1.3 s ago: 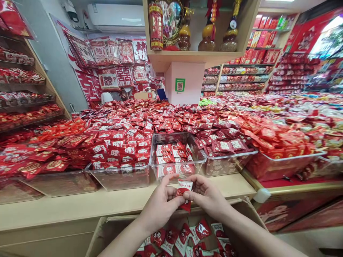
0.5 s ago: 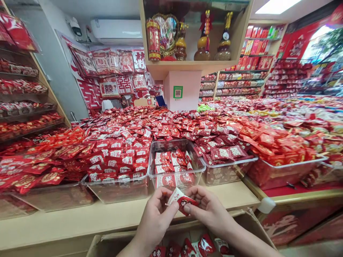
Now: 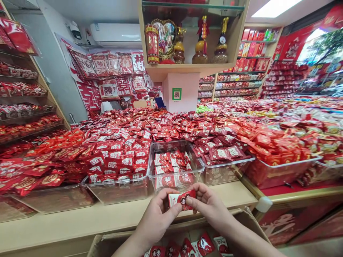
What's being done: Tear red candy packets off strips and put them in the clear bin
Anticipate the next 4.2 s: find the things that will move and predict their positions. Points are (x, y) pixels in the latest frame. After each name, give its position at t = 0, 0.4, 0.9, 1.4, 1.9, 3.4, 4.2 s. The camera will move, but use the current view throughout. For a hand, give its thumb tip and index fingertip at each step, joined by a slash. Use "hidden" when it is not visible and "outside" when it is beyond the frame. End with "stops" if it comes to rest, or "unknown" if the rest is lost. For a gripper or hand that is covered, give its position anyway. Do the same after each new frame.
red and white candy packet: (182, 200) (181, 201) (178, 156) (161, 155) hidden hidden hidden
left hand: (181, 203)/(179, 194) (180, 204)/(175, 191) (177, 200)/(176, 195) (183, 224)/(190, 219) (183, 224)/(190, 221) (185, 223)/(190, 223) (185, 222)/(192, 223)
right hand: (187, 197)/(189, 195) (185, 202)/(188, 195) (182, 153)/(182, 152) (161, 153)/(163, 152) (175, 156)/(174, 153) (162, 153)/(167, 154) (167, 151)/(167, 150)

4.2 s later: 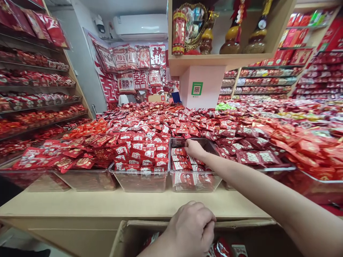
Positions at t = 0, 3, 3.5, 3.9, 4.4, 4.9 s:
red and white candy packet: hidden hidden hidden (216, 215) (216, 208) (213, 207)
left hand: (211, 224)/(218, 226) (214, 222)/(219, 224) (212, 209)/(216, 212) (221, 226)/(216, 200) (214, 205)/(213, 198) (216, 207)/(206, 184)

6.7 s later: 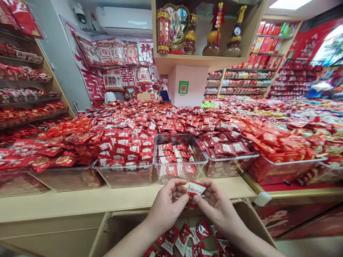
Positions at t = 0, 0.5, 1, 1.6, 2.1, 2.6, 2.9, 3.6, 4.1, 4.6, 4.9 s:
red and white candy packet: (193, 192) (182, 155) (178, 152) (178, 151) hidden hidden hidden hidden hidden hidden hidden
red and white candy packet: hidden hidden hidden hidden hidden hidden hidden hidden (176, 255) (188, 193) (191, 196)
left hand: (189, 196)/(188, 185) (188, 202)/(191, 196) (189, 204)/(193, 201) (189, 203)/(194, 202) (189, 204)/(194, 202) (190, 205)/(195, 203) (186, 196)/(191, 196) (191, 203)/(196, 202) (183, 186)/(189, 189) (192, 195)/(189, 187) (191, 194)/(190, 190)
right hand: (197, 195)/(199, 187) (187, 158)/(179, 157) (182, 160)/(178, 158) (181, 157)/(174, 157) (179, 160)/(173, 160) (177, 157)/(173, 158) (184, 148)/(186, 157) unknown

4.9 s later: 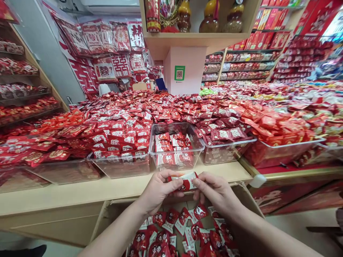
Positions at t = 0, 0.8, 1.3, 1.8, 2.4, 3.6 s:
red and white candy packet: (185, 182) (186, 176) (185, 176) (191, 189) (170, 142) hidden
left hand: (184, 181)/(184, 177) (184, 177)/(178, 163) (185, 180)/(180, 169) (189, 188)/(180, 166) (184, 185)/(186, 181) (185, 192)/(191, 192)
right hand: (195, 181)/(196, 190) (195, 181)/(195, 166) (193, 185)/(197, 184) (192, 184)/(195, 184) (168, 146)/(170, 140) (171, 156)/(170, 152)

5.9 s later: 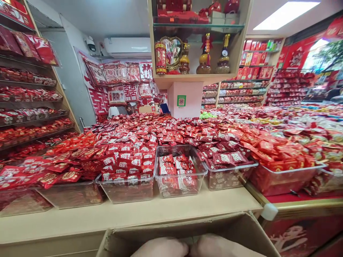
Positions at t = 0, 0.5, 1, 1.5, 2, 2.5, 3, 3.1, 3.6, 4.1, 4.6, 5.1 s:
red and white candy packet: hidden (180, 206) (184, 205) (184, 201) (189, 190) (188, 202) (191, 205) (186, 202) (182, 200) (189, 192) (167, 157) (166, 158)

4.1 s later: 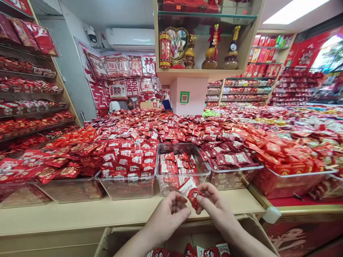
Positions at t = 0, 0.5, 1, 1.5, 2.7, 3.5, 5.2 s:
red and white candy packet: (192, 193) (169, 155) (167, 156) (166, 159) stops
left hand: (192, 209)/(189, 203) (192, 217)/(193, 212) (193, 221)/(195, 216) stops
right hand: (196, 194)/(197, 193) (172, 152)/(172, 153) (171, 153)/(173, 152) (169, 158)/(172, 156) (171, 160)/(172, 160) (169, 159)/(173, 159) outside

